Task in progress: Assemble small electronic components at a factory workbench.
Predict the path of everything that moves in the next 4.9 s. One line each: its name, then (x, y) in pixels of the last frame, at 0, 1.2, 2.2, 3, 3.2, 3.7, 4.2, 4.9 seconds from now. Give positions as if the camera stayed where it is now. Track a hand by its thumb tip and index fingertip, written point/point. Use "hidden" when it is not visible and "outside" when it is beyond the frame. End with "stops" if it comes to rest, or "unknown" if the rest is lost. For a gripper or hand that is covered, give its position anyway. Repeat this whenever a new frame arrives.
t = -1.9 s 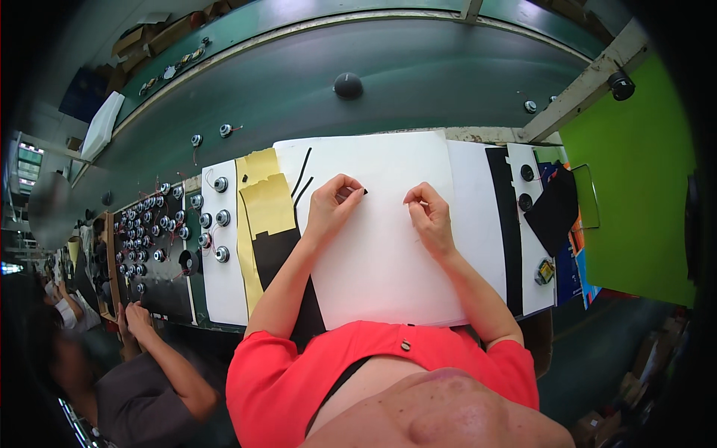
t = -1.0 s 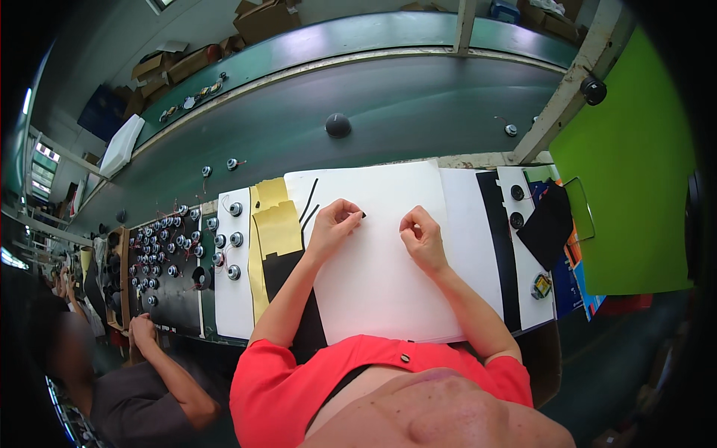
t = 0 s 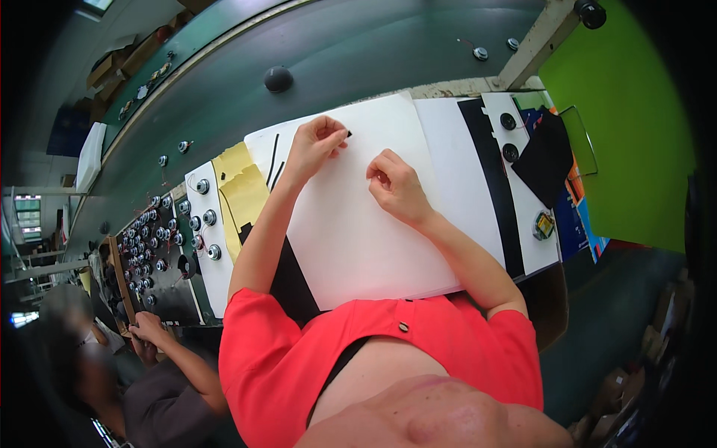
small black foam pad: hidden hidden hidden (252, 227) (247, 222) (420, 74) hidden hidden
left hand: (346, 131)/(344, 135) (459, 47)/(455, 47) (304, 145)/(299, 146) (250, 226)/(247, 225) (243, 220)/(241, 220) (418, 78)/(415, 77) (457, 37)/(453, 36) (447, 40)/(443, 40)
right hand: (377, 178)/(376, 177) (367, 185)/(358, 167) (377, 175)/(372, 174) (375, 177)/(369, 176) (377, 176)/(370, 175) (371, 182)/(366, 178) stops

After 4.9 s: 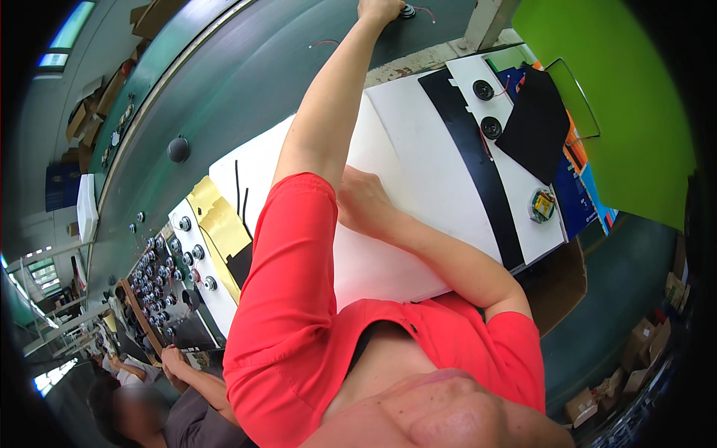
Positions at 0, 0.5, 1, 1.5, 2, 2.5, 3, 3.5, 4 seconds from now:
left hand: (400, 7)/(396, 8) (382, 14)/(382, 11) (272, 195)/(276, 188) (228, 254)/(225, 247) (234, 254)/(232, 253) (235, 253)/(232, 254) (235, 254)/(232, 252) (235, 249)/(235, 249) (228, 254)/(227, 252)
right hand: (333, 193)/(327, 187) (336, 191)/(328, 187) (340, 182)/(333, 181) stops

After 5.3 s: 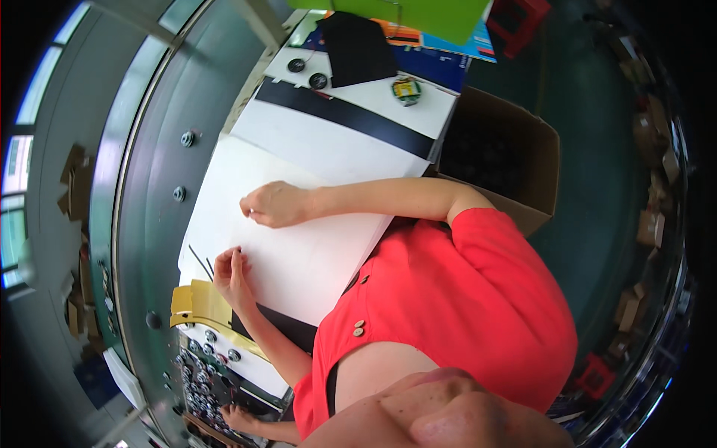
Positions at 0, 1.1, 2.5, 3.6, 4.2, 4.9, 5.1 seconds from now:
small black foam pad: (239, 249) (264, 233) (282, 190) (289, 190) (255, 221) (252, 223) (245, 228)
open brown cardboard box: (496, 155) (497, 162) (480, 176) (490, 157) stops
left hand: (235, 253)/(236, 252) (261, 239)/(260, 237) (277, 195)/(277, 193) (286, 193)/(287, 193) (255, 226)/(256, 223) (251, 228)/(251, 227) (243, 233)/(246, 231)
right hand: (255, 218)/(252, 216) (457, 186)/(461, 174) (416, 208)/(419, 209) (394, 223)/(391, 230) (277, 197)/(281, 199) (270, 183)/(264, 185) (269, 186)/(264, 190)

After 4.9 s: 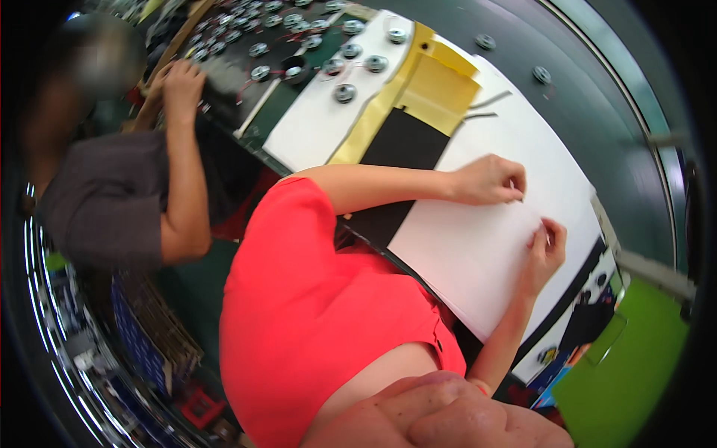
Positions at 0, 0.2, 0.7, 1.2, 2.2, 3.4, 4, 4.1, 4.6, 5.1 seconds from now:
right hand: (543, 228)/(543, 221) (541, 227)/(540, 221) (555, 230)/(554, 221) (556, 234)/(559, 226) (542, 227)/(542, 225) (535, 216)/(534, 210) (533, 215)/(533, 210) (533, 216)/(534, 210) (533, 218)/(532, 212) (543, 229)/(543, 225)

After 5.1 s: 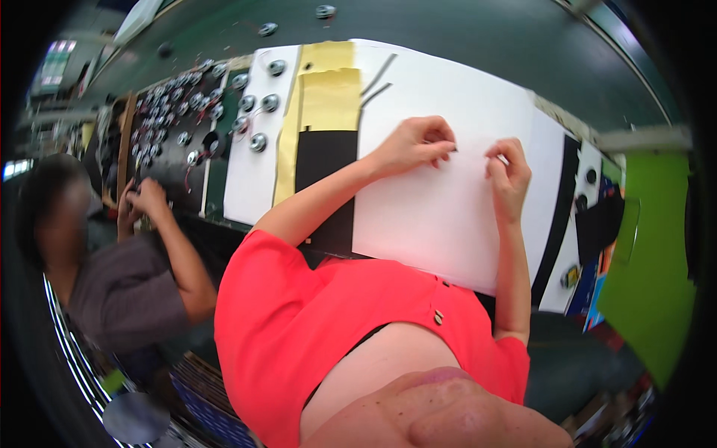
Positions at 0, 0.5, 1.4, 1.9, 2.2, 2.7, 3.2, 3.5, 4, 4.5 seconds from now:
small black foam pad: (455, 149) (461, 150) (458, 149) (459, 149) (459, 149) (459, 146) (464, 139) (474, 132) (484, 134) (483, 115)
left hand: (452, 148)/(450, 148) (459, 147)/(458, 149) (457, 147)/(456, 149) (457, 147)/(456, 148) (458, 147)/(455, 148) (458, 146)/(457, 147) (464, 138)/(462, 140) (472, 131)/(470, 133) (481, 130)/(480, 132) (484, 112)/(480, 113)

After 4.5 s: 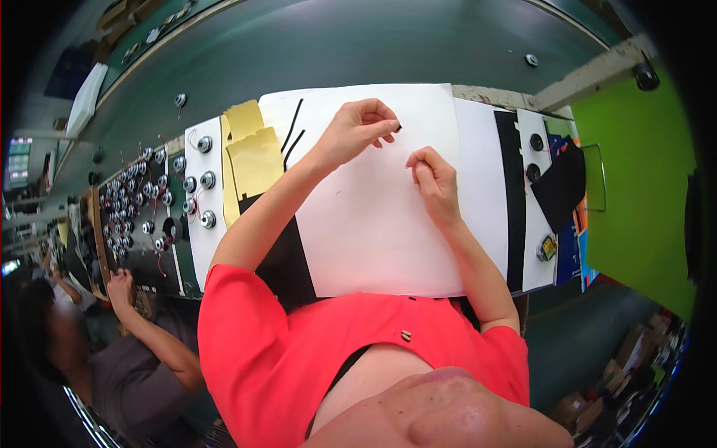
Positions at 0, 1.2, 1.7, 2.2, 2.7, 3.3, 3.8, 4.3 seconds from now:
left hand: (397, 124)/(395, 126) (511, 43)/(508, 43) (504, 37)/(498, 33) (483, 28)/(480, 24) (286, 138)/(280, 136) (245, 195)/(243, 191) stops
right hand: (419, 170)/(412, 172) (397, 168)/(392, 166) (395, 166)/(392, 161) (398, 170)/(392, 165) (413, 159)/(405, 157) stops

